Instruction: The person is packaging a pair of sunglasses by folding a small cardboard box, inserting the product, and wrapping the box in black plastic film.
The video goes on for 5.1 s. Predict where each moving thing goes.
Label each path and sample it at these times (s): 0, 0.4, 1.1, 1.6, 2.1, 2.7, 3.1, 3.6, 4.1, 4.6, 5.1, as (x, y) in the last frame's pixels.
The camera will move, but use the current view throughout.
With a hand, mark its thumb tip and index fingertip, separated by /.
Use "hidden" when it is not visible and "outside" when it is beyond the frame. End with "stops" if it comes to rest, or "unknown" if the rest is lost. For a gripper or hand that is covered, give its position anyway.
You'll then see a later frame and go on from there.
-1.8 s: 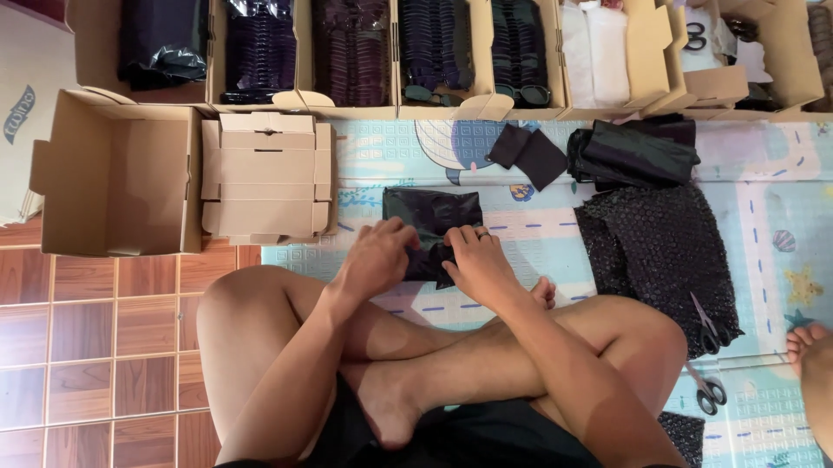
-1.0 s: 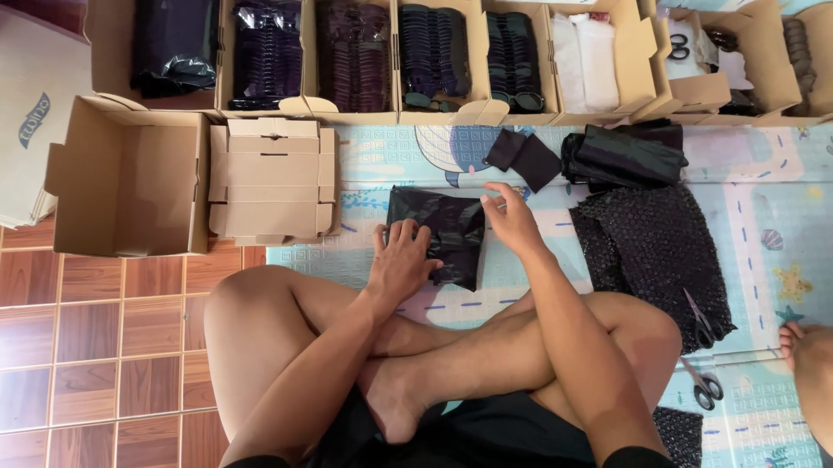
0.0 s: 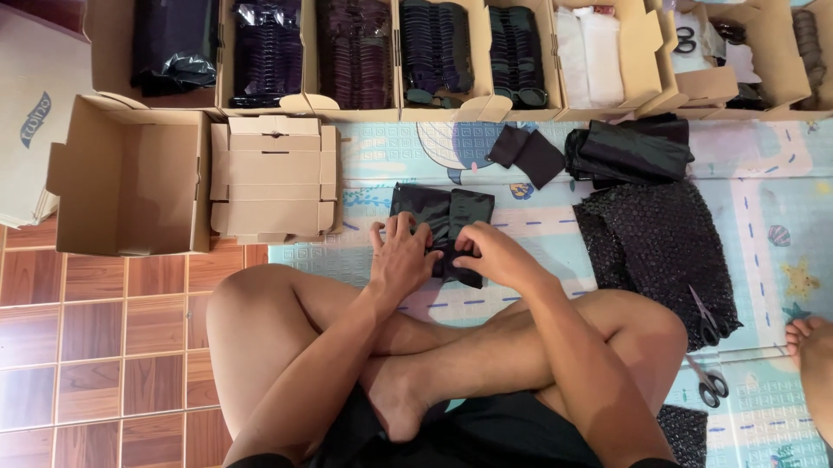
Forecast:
left hand: (438, 253)/(422, 247) (434, 257)/(414, 238) (409, 222)/(395, 222) (395, 278)/(401, 227) (406, 248)/(396, 216) (408, 226)/(382, 205) (422, 253)/(435, 213) (458, 247)/(440, 212) (464, 251)/(428, 202) (457, 260)/(433, 216) (456, 265)/(434, 220)
right hand: (461, 263)/(461, 251) (454, 260)/(455, 241) (441, 285)/(446, 236) (462, 274)/(451, 234) (459, 241)/(465, 209) (457, 218)/(459, 192) (465, 206)/(464, 201) (473, 203)/(473, 185) (479, 203)/(474, 202) (467, 205)/(470, 201) (473, 208)/(476, 200)

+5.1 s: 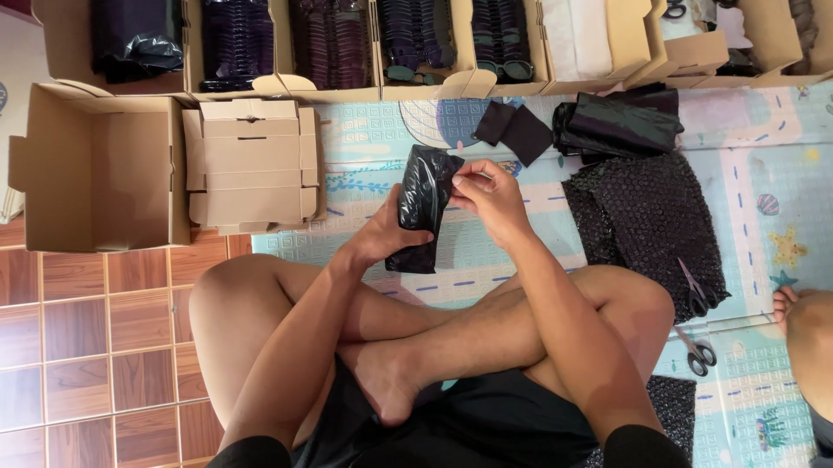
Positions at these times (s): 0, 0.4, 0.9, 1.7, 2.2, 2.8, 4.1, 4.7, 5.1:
small box wrapped in black plastic: (420, 209) (424, 213) (427, 215) (416, 191) (374, 178) (406, 171) (415, 223) (427, 236) (428, 243)
left hand: (440, 240)/(418, 195) (453, 246)/(417, 184) (440, 249)/(422, 193) (450, 229)/(409, 175) (387, 168)/(382, 165) (362, 152)/(344, 128) (411, 187)/(419, 201) (429, 214)/(417, 222) (429, 213)/(426, 228)
right hand: (455, 180)/(458, 172) (458, 169)/(462, 168) (458, 169)/(463, 167) (489, 148)/(473, 161) (399, 223)/(410, 213) (456, 171)/(465, 158) (467, 164)/(462, 180) (450, 171)/(461, 189) (466, 160)/(462, 184)

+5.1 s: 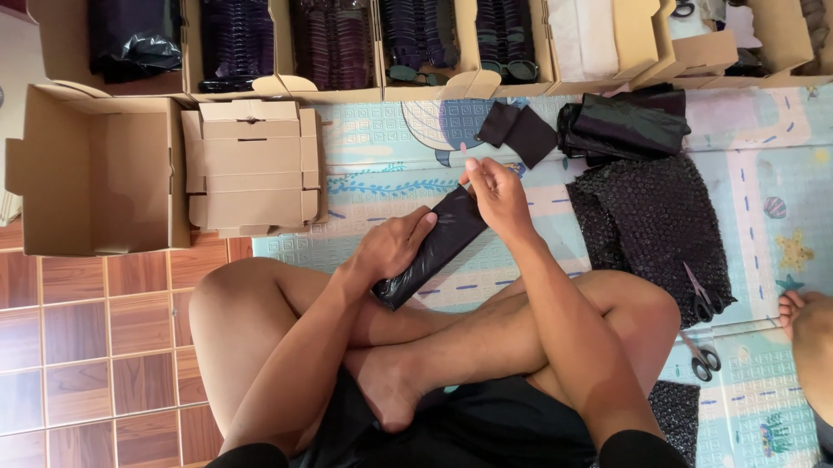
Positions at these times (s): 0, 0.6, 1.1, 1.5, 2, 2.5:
small box wrapped in black plastic: (431, 246) (407, 210) (424, 205) (416, 200) (425, 184) (418, 178)
left hand: (432, 216)/(429, 230) (386, 179)/(403, 192) (409, 183)/(417, 195) (415, 195)/(401, 192) (400, 191)/(425, 175) (421, 200)/(421, 190)
right hand: (471, 162)/(465, 186) (441, 174)/(437, 185) (431, 193)/(435, 173) (435, 190)/(443, 177) (439, 185)/(436, 184) (420, 206)/(432, 175)

